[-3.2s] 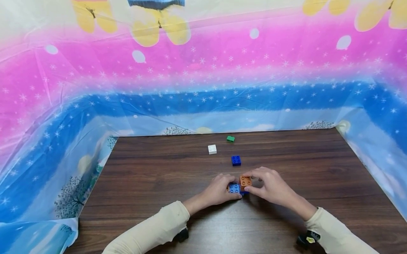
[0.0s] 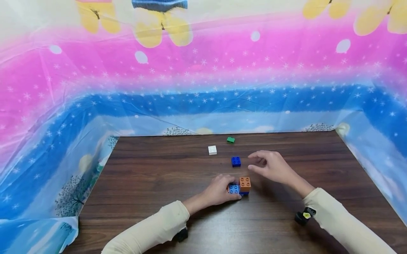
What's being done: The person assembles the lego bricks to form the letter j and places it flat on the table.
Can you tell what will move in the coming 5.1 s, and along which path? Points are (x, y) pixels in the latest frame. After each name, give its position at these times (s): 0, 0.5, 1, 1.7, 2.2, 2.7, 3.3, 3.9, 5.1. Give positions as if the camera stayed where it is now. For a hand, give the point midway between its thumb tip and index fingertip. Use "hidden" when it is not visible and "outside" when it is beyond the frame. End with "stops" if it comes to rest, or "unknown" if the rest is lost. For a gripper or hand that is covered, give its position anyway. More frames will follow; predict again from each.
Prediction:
dark blue square lego brick: (236, 162) (236, 162) (236, 162) (236, 162) (237, 161) (238, 161) (241, 160) (242, 160) (244, 171)
right hand: (242, 161) (237, 158) (234, 159) (231, 158) (231, 159) (232, 159) (234, 158) (235, 158) (238, 170)

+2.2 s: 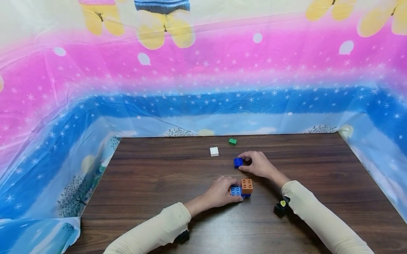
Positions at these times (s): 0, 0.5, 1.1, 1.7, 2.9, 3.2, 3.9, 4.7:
dark blue square lego brick: (238, 162) (240, 162) (243, 161) (244, 161) (246, 173) (247, 177) (248, 180) (248, 181)
right hand: (233, 160) (234, 160) (236, 160) (237, 159) (240, 171) (240, 174) (242, 179) (242, 179)

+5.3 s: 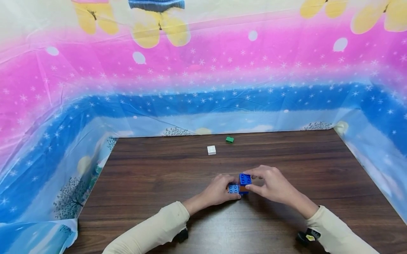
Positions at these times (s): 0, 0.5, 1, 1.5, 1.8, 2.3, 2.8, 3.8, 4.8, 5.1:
right hand: (239, 178) (239, 177) (239, 177) (239, 177) (239, 178) (239, 178) (238, 178) (241, 165) (224, 148) (218, 147)

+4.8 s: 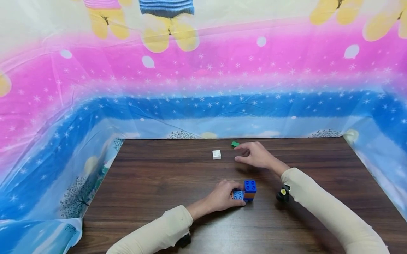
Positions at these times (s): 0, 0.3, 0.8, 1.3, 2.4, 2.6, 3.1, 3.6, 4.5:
white square lego brick: (216, 155) (216, 155) (216, 155) (216, 154) (225, 152) (228, 151) (232, 154) (238, 158) (248, 173)
right hand: (229, 152) (223, 151) (216, 151) (213, 152) (221, 150) (223, 149) (227, 152) (233, 157) (242, 171)

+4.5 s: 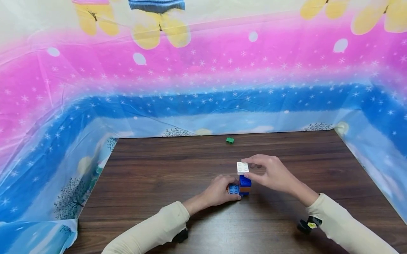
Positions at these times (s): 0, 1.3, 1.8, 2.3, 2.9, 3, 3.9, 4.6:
white square lego brick: (242, 168) (246, 176) stops
left hand: (235, 187) (236, 187) (235, 188) (235, 188) (235, 188) (235, 188) (230, 186) (221, 187)
right hand: (237, 166) (241, 174) stops

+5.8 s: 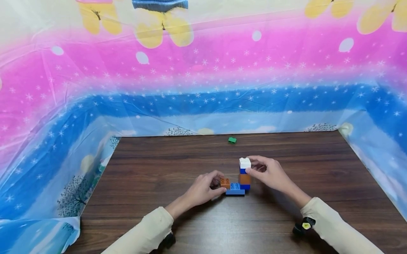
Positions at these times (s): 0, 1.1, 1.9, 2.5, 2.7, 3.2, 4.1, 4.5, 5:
orange square lego brick: (245, 177) (242, 167) stops
dark blue square lego brick: (244, 171) (242, 161) stops
white square lego brick: (245, 163) (241, 155) (240, 156) stops

